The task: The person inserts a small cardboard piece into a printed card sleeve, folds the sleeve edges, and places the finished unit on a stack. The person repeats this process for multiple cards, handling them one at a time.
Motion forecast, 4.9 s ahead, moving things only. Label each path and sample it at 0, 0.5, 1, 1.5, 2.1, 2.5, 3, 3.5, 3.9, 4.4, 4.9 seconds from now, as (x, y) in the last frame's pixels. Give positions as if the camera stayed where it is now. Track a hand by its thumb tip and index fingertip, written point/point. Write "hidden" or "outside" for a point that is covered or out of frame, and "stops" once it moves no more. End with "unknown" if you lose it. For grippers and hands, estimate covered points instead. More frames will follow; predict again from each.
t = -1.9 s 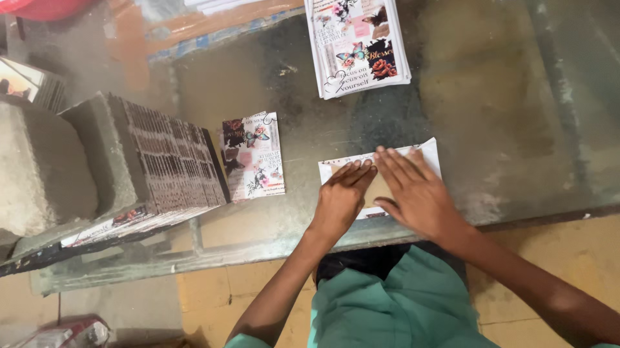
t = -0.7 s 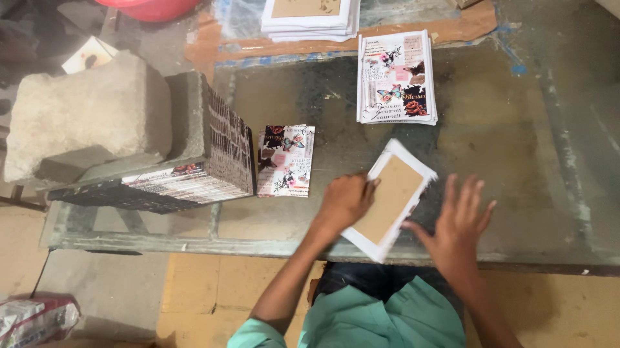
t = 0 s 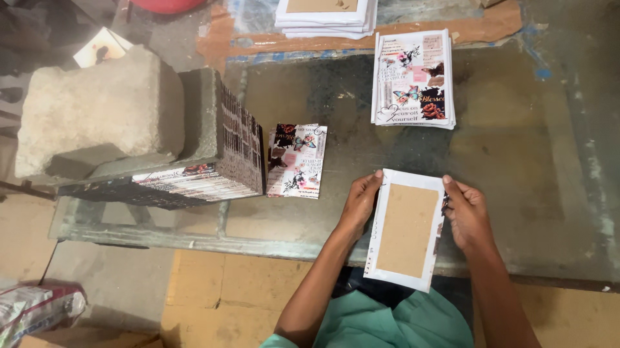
cardboard piece in printed paper cover: (406, 230) (404, 226) (401, 225) (405, 221) (395, 223) (393, 221) (395, 223) (392, 214) (397, 217) (391, 213) (411, 181)
left hand: (380, 172)/(395, 184) (380, 168)/(393, 182) (380, 167)/(392, 177) (388, 172)/(396, 171) (390, 203)/(400, 169) (385, 203)/(396, 184) (393, 143)/(397, 148) (422, 160)/(440, 143) (462, 156)/(488, 138) (420, 154)/(412, 139) (353, 211)/(360, 178)
right hand: (449, 181)/(437, 186) (445, 180)/(431, 187) (436, 182)/(431, 181) (437, 179)/(431, 177) (421, 192)/(421, 184) (403, 221)/(401, 174) (403, 221)/(404, 187) (402, 211)/(420, 187) (401, 214)/(460, 167) (379, 236)/(430, 186) (441, 221)/(463, 195)

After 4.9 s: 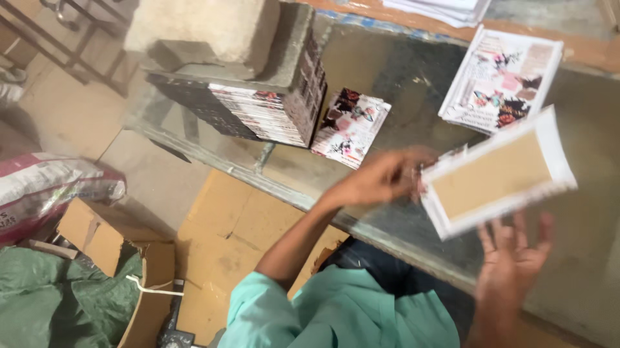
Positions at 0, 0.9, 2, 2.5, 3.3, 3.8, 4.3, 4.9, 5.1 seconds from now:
cardboard piece in printed paper cover: (496, 176) (458, 228) (466, 211) (458, 211) (451, 202) (453, 204) (455, 203) (454, 199) (454, 198)
left hand: (420, 187)/(439, 158) (446, 176)/(457, 184) (446, 166)/(458, 157) (442, 168)/(447, 161) (433, 159)/(444, 153) (449, 187)/(467, 165) (435, 181)/(466, 173) (486, 97)/(483, 94) (500, 154)/(541, 127)
right hand: (506, 231)/(541, 216) (519, 202)/(500, 201) (515, 203)/(509, 187) (507, 196)/(503, 180) (496, 180)/(497, 173) (473, 198)/(500, 176) (460, 205)/(476, 166) (458, 203)/(479, 175) (457, 200)/(494, 170)

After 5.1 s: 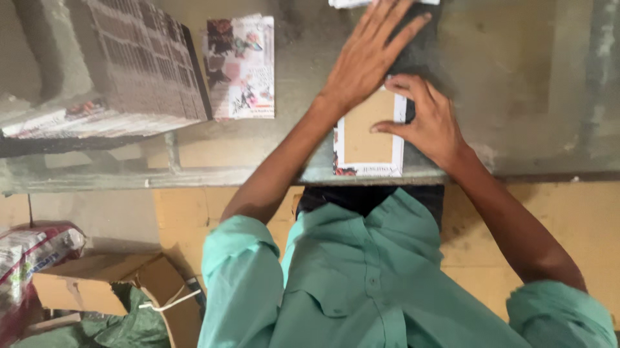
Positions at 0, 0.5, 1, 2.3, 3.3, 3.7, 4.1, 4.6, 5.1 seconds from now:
cardboard piece in printed paper cover: (369, 129) (359, 132) (361, 139) (204, 126) (195, 144) (200, 132) (197, 120) (288, 170) (296, 170)
small stack of printed covers: (240, 68) (240, 68) (240, 68) (240, 68) (249, 107) (247, 93) (245, 71) (310, 129) (306, 141)
left hand: (396, 62)/(421, 16) (431, 25)/outside (403, 20)/(399, 2) (264, 145)/(235, 119) (252, 171)/(219, 151) (236, 170)/(205, 154) (213, 164)/(173, 152) (273, 169)/(254, 143) (284, 163)/(279, 148)
right hand: (372, 130)/(394, 85) (360, 133)/(417, 59) (355, 171)/(416, 94) (309, 130)/(309, 105) (228, 97)/(231, 92) (242, 64)/(248, 67) (248, 68)/(250, 42) (317, 134)/(323, 105) (316, 155)/(319, 136)

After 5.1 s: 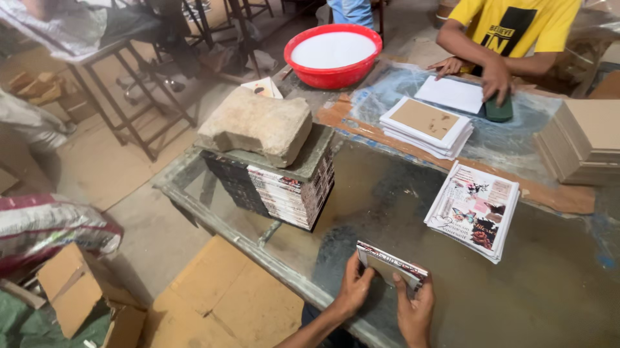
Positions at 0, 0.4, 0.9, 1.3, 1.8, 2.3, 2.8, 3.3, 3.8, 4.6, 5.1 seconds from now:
cardboard piece in printed paper cover: (390, 270) (376, 267) (387, 261) (387, 259) (350, 215) (346, 211) (345, 218) (341, 213) (353, 203) stops
small stack of printed covers: (391, 267) (376, 267) (386, 260) (385, 257) (349, 214) (346, 212) (345, 218) (341, 213) (353, 204) stops
left hand: (374, 266)/(377, 253) (361, 259)/(369, 248) (359, 257)/(356, 233) (311, 268)/(308, 250) (306, 272)/(312, 259) (306, 270)/(312, 259) (306, 272)/(312, 261) (303, 268)/(309, 256) (309, 300)/(296, 278) outside outside
right hand: (398, 278)/(407, 268) (409, 284)/(423, 263) (388, 277)/(391, 266) (393, 263)/(394, 258) (356, 214)/(357, 214) (352, 209)/(355, 210) (349, 218)/(369, 226) (349, 214)/(365, 230) (400, 298)/(403, 289) outside/(377, 341) outside/(390, 329)

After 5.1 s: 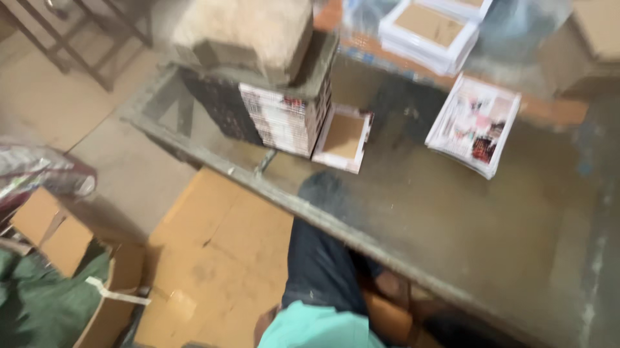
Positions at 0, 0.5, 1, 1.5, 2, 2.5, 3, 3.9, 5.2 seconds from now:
cardboard piece in printed paper cover: (474, 124) (474, 124) (519, 110) (512, 108) (491, 94) (478, 249) (465, 231) (477, 216) (471, 209)
left hand: (297, 316)/(302, 327) (336, 225)/(327, 234) (546, 153)/(526, 153) (530, 132)/(513, 144) (528, 62)/(522, 72) (508, 174)/(504, 176) (448, 211)/(469, 202) (458, 204)/(482, 200) (456, 190)/(454, 160)
right hand: (406, 276)/(407, 256) (492, 273)/(500, 251) (506, 259)/(519, 242) (500, 260)/(509, 246) (514, 259)/(523, 241) (517, 265)/(523, 260) (512, 228)/(509, 213) (483, 222)/(492, 193) (457, 226)/(474, 188)

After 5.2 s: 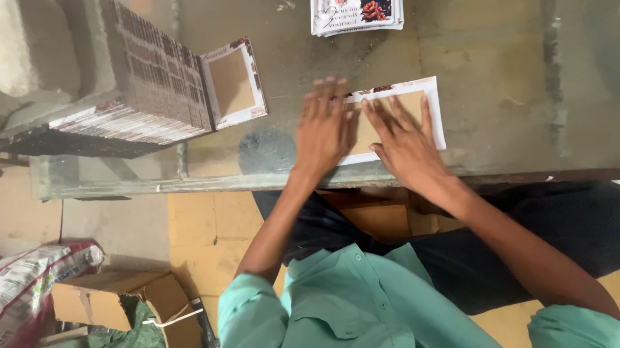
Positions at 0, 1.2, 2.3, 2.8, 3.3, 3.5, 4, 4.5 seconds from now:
cardboard piece in printed paper cover: (382, 122) (397, 139) (409, 119) (410, 122) (362, 133) (374, 126) (383, 153) (378, 156)
left hand: (352, 115)/(338, 83) (369, 124)/(381, 102) (380, 118)/(389, 104) (387, 140)/(363, 97) (341, 113)/(329, 121) (355, 121)/(350, 140) (350, 97)/(368, 116) (357, 113)/(365, 112)
right hand: (372, 150)/(368, 104) (414, 128)/(421, 101) (408, 133)/(452, 82) (413, 138)/(475, 86) (379, 163)/(407, 97) (387, 134)/(440, 77) (430, 98)/(413, 109) (408, 116)/(400, 108)

